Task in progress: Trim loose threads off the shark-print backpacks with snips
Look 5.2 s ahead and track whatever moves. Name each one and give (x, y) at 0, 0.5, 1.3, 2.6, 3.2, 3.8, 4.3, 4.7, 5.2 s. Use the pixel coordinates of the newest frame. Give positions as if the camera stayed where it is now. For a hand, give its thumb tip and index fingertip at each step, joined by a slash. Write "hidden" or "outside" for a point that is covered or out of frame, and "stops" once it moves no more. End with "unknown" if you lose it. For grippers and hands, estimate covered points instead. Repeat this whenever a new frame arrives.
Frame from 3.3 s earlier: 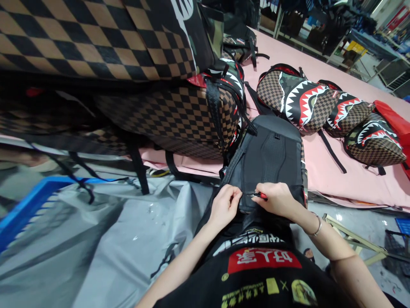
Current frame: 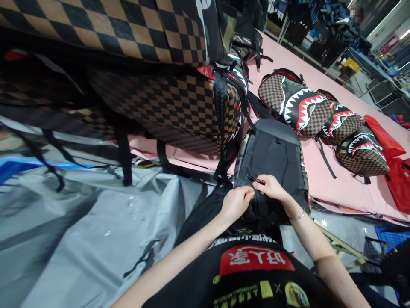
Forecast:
shark-print backpack with black padded back: (272, 167) (274, 171) (275, 174) (276, 176) stops
red-handled thread snips: (256, 180) (287, 219) (286, 236) (269, 228) (269, 230) stops
left hand: (251, 194)/(252, 199) (249, 220)/(252, 213) (250, 239)/(250, 241) (259, 222)/(259, 227) (257, 224)/(257, 229) (255, 225)/(254, 230) (254, 227)/(252, 232) (254, 229)/(253, 234) (260, 233)/(260, 235)
right hand: (253, 184)/(258, 190) (285, 219)/(286, 223) (283, 233)/(279, 235) (269, 233)/(268, 226) stops

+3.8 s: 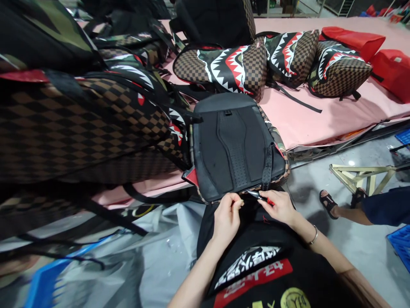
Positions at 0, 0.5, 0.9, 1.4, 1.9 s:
left hand: (237, 201)/(240, 206) (237, 203)/(239, 208) (236, 205)/(238, 209) (246, 205)/(247, 207) (240, 202)/(238, 200)

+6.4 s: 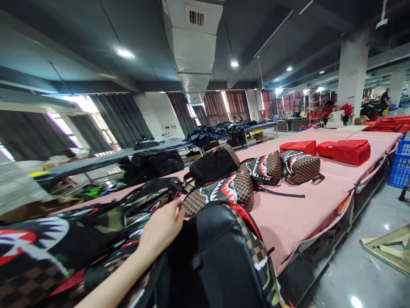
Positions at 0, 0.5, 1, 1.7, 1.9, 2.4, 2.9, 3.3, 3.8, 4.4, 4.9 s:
shark-print backpack with black padded back: (218, 261) (226, 261) (234, 261) (244, 277) (241, 275) (237, 278) (232, 282) (230, 282) (232, 283) (231, 285) (227, 287)
red-handled thread snips: hidden hidden hidden (305, 260) (291, 268) outside (264, 290) (257, 300) (253, 298) (247, 296) (248, 272)

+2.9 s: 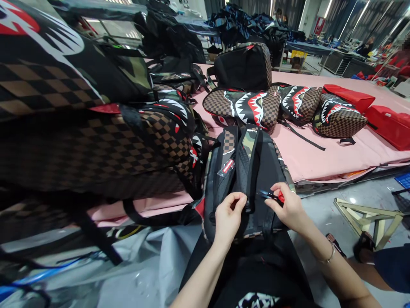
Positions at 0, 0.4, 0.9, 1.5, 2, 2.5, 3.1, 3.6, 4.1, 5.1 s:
red-handled thread snips: (272, 196) (266, 199) (263, 196) (258, 193) (264, 179) (251, 182) (267, 195) (266, 200) (266, 201) (255, 208)
left hand: (246, 198)/(246, 200) (241, 197)/(241, 199) (242, 197)/(242, 200) (237, 195)/(237, 200) (232, 195)/(236, 196) (256, 206)/(243, 195) (234, 203)/(238, 196) (238, 204)/(240, 199) (242, 206)/(243, 200) (210, 217)/(204, 209)
right hand: (268, 200)/(271, 195) (260, 204)/(263, 199) (259, 201)/(261, 196) (253, 200)/(256, 194) (257, 180)/(258, 181) (246, 187)/(255, 190) (263, 200)/(266, 194) (261, 206)/(263, 201) (259, 207)/(260, 201) (251, 211)/(254, 210)

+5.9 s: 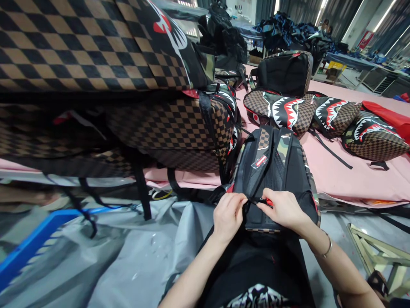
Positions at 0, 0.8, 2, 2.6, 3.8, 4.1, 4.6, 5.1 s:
red-handled thread snips: (263, 201) (261, 199) (279, 186) (277, 200) (278, 196) (277, 196) (289, 181) (275, 155)
left hand: (244, 201)/(246, 202) (243, 201)/(244, 203) (247, 199)/(249, 196) (250, 198)/(253, 193) (251, 198)/(253, 194) (251, 200)/(253, 194) (254, 204)/(248, 200) (269, 205)/(261, 202)
right hand: (260, 204)/(266, 203) (258, 204)/(262, 200) (271, 188)/(274, 188) (270, 205)/(272, 200) (272, 199)/(275, 198) (270, 199)/(273, 198) (285, 179)/(282, 183) (271, 158)/(272, 159)

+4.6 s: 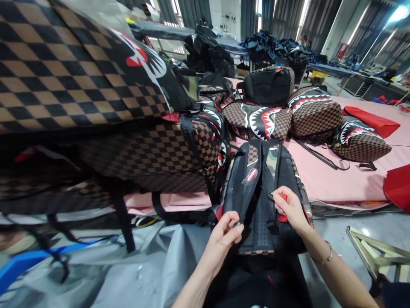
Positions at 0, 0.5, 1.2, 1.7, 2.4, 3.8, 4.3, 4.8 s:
red-handled thread snips: (279, 197) (265, 169) (271, 176) (261, 174) (259, 163) (260, 191) (260, 187) (267, 174)
left hand: (244, 226)/(239, 222) (261, 225)/(253, 221) (262, 184)/(257, 179) (259, 184)/(256, 180) (258, 182)/(255, 177) (243, 179)/(243, 190) (240, 181)/(241, 190) (179, 233)/(179, 230)
right hand: (274, 196)/(273, 199) (261, 172)/(263, 173) (259, 171)/(264, 176) (258, 176)/(261, 177) (253, 167)/(262, 173) (258, 194)/(258, 191) (258, 188)/(259, 188) (264, 177)/(267, 174)

